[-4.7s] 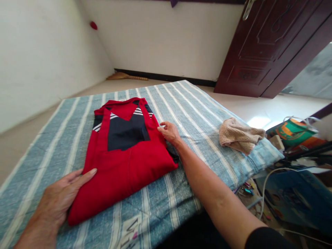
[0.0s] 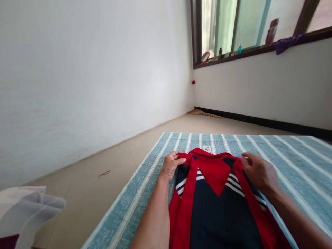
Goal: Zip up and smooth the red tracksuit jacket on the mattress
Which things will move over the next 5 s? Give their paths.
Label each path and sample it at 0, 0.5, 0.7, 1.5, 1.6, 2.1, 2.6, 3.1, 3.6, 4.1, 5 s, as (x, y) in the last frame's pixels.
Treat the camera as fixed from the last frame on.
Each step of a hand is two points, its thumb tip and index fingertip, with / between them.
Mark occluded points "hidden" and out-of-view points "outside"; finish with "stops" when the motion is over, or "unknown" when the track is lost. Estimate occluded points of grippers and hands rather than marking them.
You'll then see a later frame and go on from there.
red and navy tracksuit jacket: (219, 218) (213, 217) (213, 217) (211, 216) (212, 217) (213, 217) (214, 217) stops
left hand: (187, 160)/(183, 153) (188, 162)/(184, 154) (187, 162)/(185, 155) (186, 161)/(184, 153) (185, 161)/(185, 152) (185, 164)/(191, 156) (185, 163)/(188, 160) (184, 162)/(190, 159) (186, 159)/(188, 153) stops
right hand: (242, 159)/(239, 157) (188, 156)/(189, 161) (185, 155)/(189, 162) (181, 164)/(186, 165) (181, 165)/(186, 166) (185, 166)/(188, 169) (188, 167)/(191, 171) (187, 165)/(186, 166) (188, 162)/(186, 164) (186, 160)/(184, 161) (186, 160)/(184, 160)

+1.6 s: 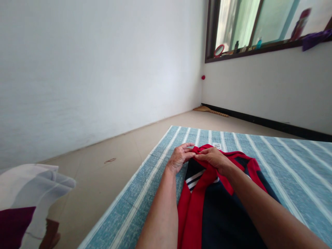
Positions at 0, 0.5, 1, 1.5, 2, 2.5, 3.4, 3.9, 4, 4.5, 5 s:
left hand: (197, 154)/(196, 146) (196, 157)/(203, 151) (195, 156)/(199, 154) (195, 155)/(201, 153) (196, 153)/(199, 147) (196, 151)/(197, 146) (195, 151)/(197, 147) (196, 149)/(196, 150) (197, 150)/(196, 151) (195, 155)/(194, 149) (194, 155)/(191, 145)
right hand: (193, 158)/(197, 159) (196, 160)/(199, 163) (198, 161)/(201, 165) (198, 159)/(196, 160) (199, 156)/(197, 158) (197, 153)/(194, 155) (197, 153)/(195, 154) (194, 152)/(192, 150) (194, 151)/(192, 149) (203, 151)/(201, 151) (206, 149)/(202, 148)

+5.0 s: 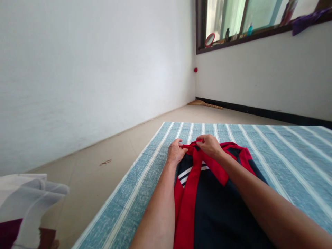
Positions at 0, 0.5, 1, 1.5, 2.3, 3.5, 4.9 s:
left hand: (187, 151)/(184, 141) (187, 151)/(184, 142) (186, 150)/(187, 145) (187, 150)/(187, 143) (187, 150)/(187, 143) (186, 146)/(184, 142) (194, 146)/(193, 150)
right hand: (197, 144)/(194, 143) (194, 143)/(194, 144) (192, 147)/(190, 148) (191, 146)/(188, 146) (188, 144)/(187, 146) (194, 140)/(194, 142) (195, 178)/(191, 169)

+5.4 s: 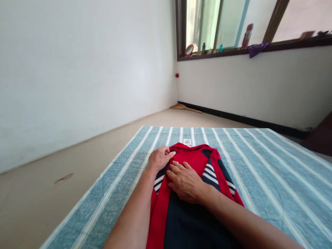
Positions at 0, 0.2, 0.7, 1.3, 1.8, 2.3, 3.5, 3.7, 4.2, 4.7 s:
red and navy tracksuit jacket: (189, 209) (189, 208) (191, 223) (195, 228) (194, 224) (194, 223) (194, 218) stops
left hand: (174, 152)/(170, 156) (173, 153)/(169, 155) (163, 146)/(166, 151) (191, 178)/(178, 162) (201, 174)/(197, 165) (211, 169)/(209, 167) (206, 164)/(208, 164) (207, 163)/(208, 163) (208, 164)/(208, 165) (212, 169)/(212, 167)
right hand: (168, 184)/(167, 176) (166, 185)/(166, 177) (188, 205)/(184, 200) (233, 184)/(226, 182) (228, 182)/(222, 180) (227, 182)/(220, 182) (213, 162)/(212, 164) (213, 163)/(212, 160) (211, 159)/(208, 157) (209, 158)/(208, 156)

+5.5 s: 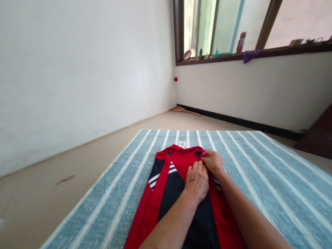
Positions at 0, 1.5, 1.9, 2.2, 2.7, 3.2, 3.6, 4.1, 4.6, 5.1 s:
red and navy tracksuit jacket: (184, 210) (185, 215) (185, 216) (182, 213) (182, 208) stops
left hand: (204, 173)/(206, 165) (205, 166)/(207, 164) stops
right hand: (203, 158)/(201, 158) (208, 206)/(200, 202) (209, 207)/(200, 203) (213, 183)/(209, 187) (211, 153)/(203, 153) (211, 156)/(202, 155) (210, 158)/(204, 157) (209, 159)/(206, 158) (208, 157)/(203, 156) (207, 157)/(204, 155)

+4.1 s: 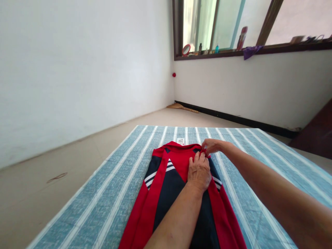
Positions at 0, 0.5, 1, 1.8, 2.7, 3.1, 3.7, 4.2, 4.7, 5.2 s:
right hand: (208, 156)/(205, 156) (207, 154)/(202, 153) (206, 154)/(203, 153) (206, 153)/(204, 152) (207, 153)/(205, 153) (206, 153)/(207, 151) (208, 151)/(207, 150) (206, 150)/(207, 150) (207, 149)/(205, 150) (205, 147)/(209, 149)

